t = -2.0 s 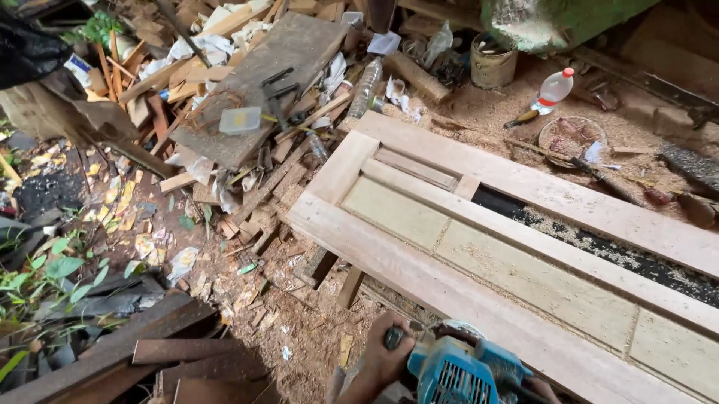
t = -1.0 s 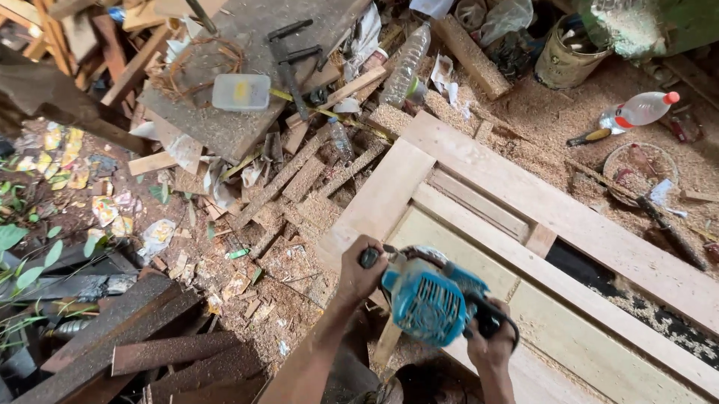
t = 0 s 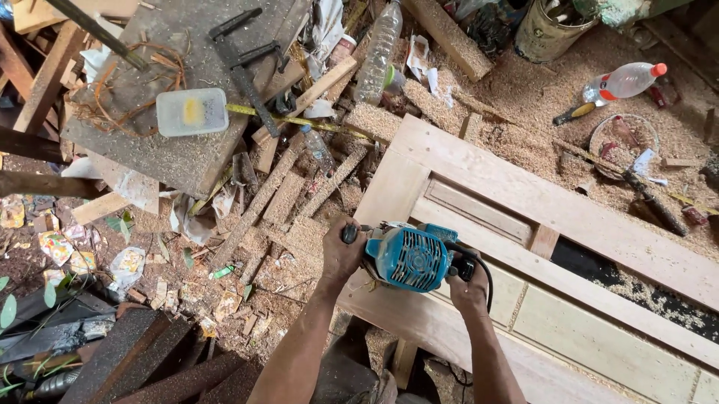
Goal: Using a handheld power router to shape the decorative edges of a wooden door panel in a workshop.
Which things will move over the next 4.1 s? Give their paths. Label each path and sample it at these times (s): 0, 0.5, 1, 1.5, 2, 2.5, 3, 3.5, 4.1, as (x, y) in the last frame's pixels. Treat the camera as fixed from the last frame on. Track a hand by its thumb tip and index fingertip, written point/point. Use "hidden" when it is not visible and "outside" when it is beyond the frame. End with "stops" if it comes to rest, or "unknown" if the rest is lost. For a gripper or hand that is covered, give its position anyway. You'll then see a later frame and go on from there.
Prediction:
blue power router: (409, 257) (408, 253) (413, 235) (421, 221) (421, 217) (428, 219) (445, 227) (458, 233) (466, 233)
left hand: (362, 236)/(361, 232) (361, 231)/(358, 225) (368, 216)/(367, 211) (373, 202)/(373, 199) (371, 201)/(370, 197) (377, 210)/(377, 209) (394, 219)/(393, 219) (407, 224)/(405, 225) (414, 223)/(409, 223)
right hand: (448, 269)/(450, 256) (448, 261)/(450, 250) (456, 242)/(457, 231) (463, 227)/(464, 217) (465, 218)/(469, 201) (465, 215)/(469, 203) (483, 223)/(486, 213) (495, 228)/(499, 221) (504, 234)/(508, 222)

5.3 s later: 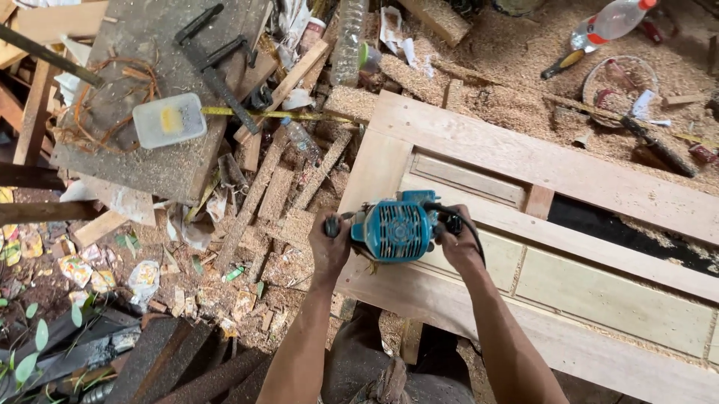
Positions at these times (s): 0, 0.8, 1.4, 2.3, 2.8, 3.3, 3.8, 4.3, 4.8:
blue power router: (395, 230) (394, 260) (497, 286) (622, 311) (708, 341) outside outside outside outside
left hand: (351, 222)/(347, 221) (351, 243)/(347, 240) (457, 260)/(454, 261) (568, 273)/(569, 274) (659, 297)/(664, 296) (683, 311)/(685, 308) outside outside outside
right hand: (438, 224)/(439, 216) (446, 256)/(449, 251) (548, 300)/(553, 298) (685, 352)/(686, 343) outside outside outside outside outside

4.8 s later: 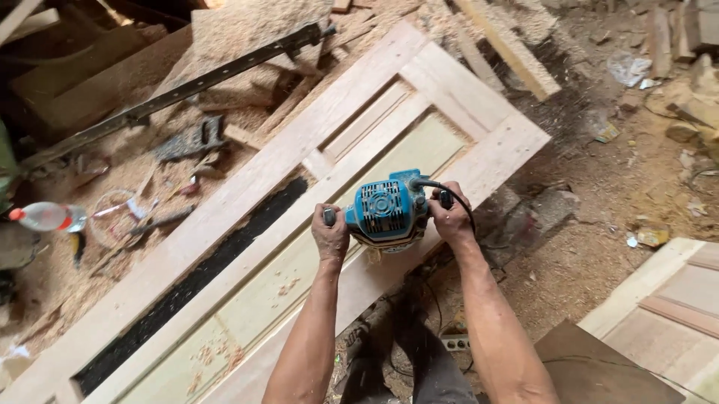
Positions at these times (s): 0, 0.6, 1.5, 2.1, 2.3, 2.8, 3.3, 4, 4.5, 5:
blue power router: (385, 211) (456, 159) (492, 126) (457, 86) (457, 84) (435, 107) (367, 164) (259, 246) (168, 319) (96, 372)
left hand: (340, 213)/(340, 210) (409, 147)/(406, 144) (442, 106)/(436, 106) (406, 76)/(401, 76) (408, 75)/(402, 76) (387, 98)/(384, 96) (318, 156)/(315, 155) (209, 258)/(211, 256) (123, 347)/(120, 338) (69, 398)/(69, 399)
right hand: (430, 201)/(435, 194) (506, 161)/(511, 153) (535, 143)/(540, 134) (498, 97)/(501, 90) (496, 96)/(499, 85) (474, 118)/(480, 106) (408, 169)/(412, 159) (298, 233)/(300, 230) (204, 297)/(199, 295) (109, 358)/(107, 351)

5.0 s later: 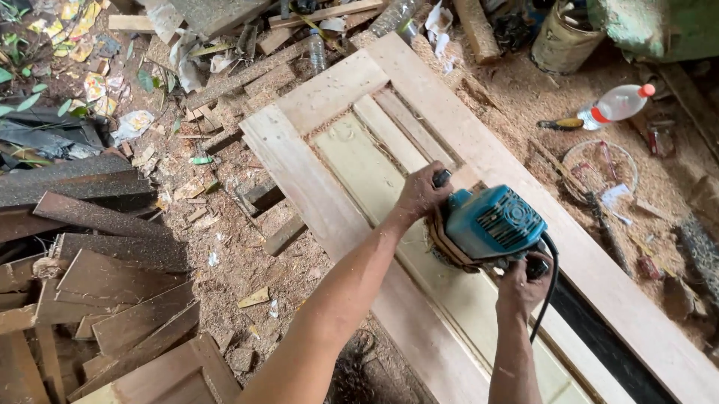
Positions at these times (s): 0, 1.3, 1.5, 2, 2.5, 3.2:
blue power router: (490, 227) (410, 114) (422, 125) (445, 157) (479, 181) (520, 219)
left hand: (452, 186)/(444, 179) (357, 105)/(353, 99) (368, 115)/(362, 110) (392, 139)/(384, 133) (417, 157)/(412, 156) (454, 191)/(443, 181)
right hand: (520, 257)/(528, 253) (447, 130)/(449, 128) (454, 139)/(456, 137) (478, 168)/(482, 167) (510, 193)/(521, 183) (532, 257)/(549, 238)

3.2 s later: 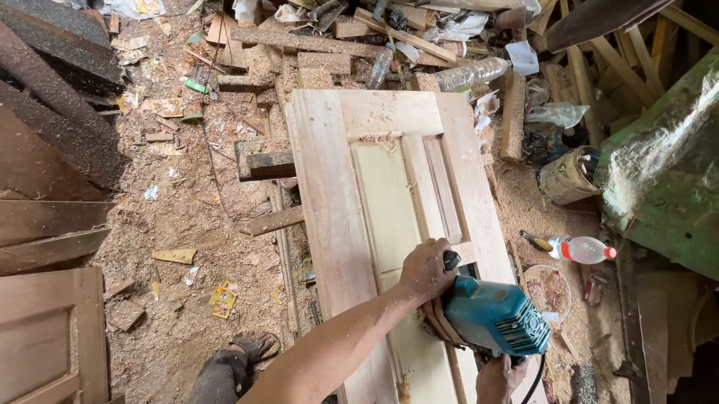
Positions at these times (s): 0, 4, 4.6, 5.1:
blue power router: (492, 318) outside outside outside
left hand: (455, 268)/(448, 253) outside outside outside

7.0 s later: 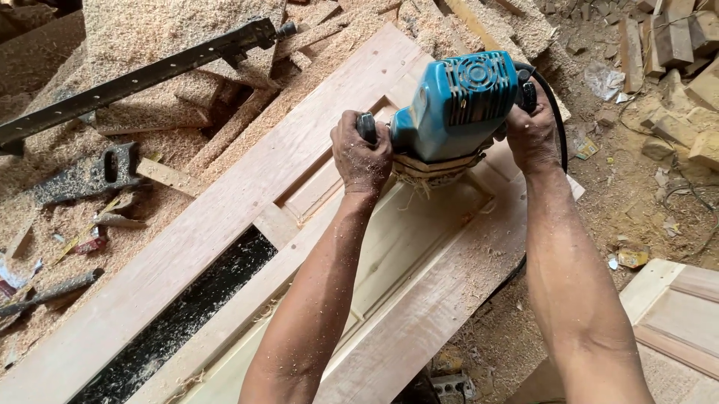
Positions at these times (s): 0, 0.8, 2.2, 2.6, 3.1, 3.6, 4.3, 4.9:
blue power router: (455, 114) (458, 112) (521, 162) (520, 166) (492, 204) (450, 241) (389, 287) (340, 330)
left hand: (379, 128)/(365, 122) (383, 120)/(373, 117) (448, 163)/(435, 156) (445, 162)/(433, 156) (415, 195)/(403, 187) (377, 233)/(366, 225) (317, 283)/(310, 278) (267, 335)/(263, 325)
right hand: (493, 100)/(498, 100) (504, 105)/(506, 97) (582, 153)/(588, 154) (580, 161)/(587, 161) (542, 203)/(556, 204) (499, 222)/(518, 227) (454, 280)/(453, 277) (404, 311)/(403, 309)

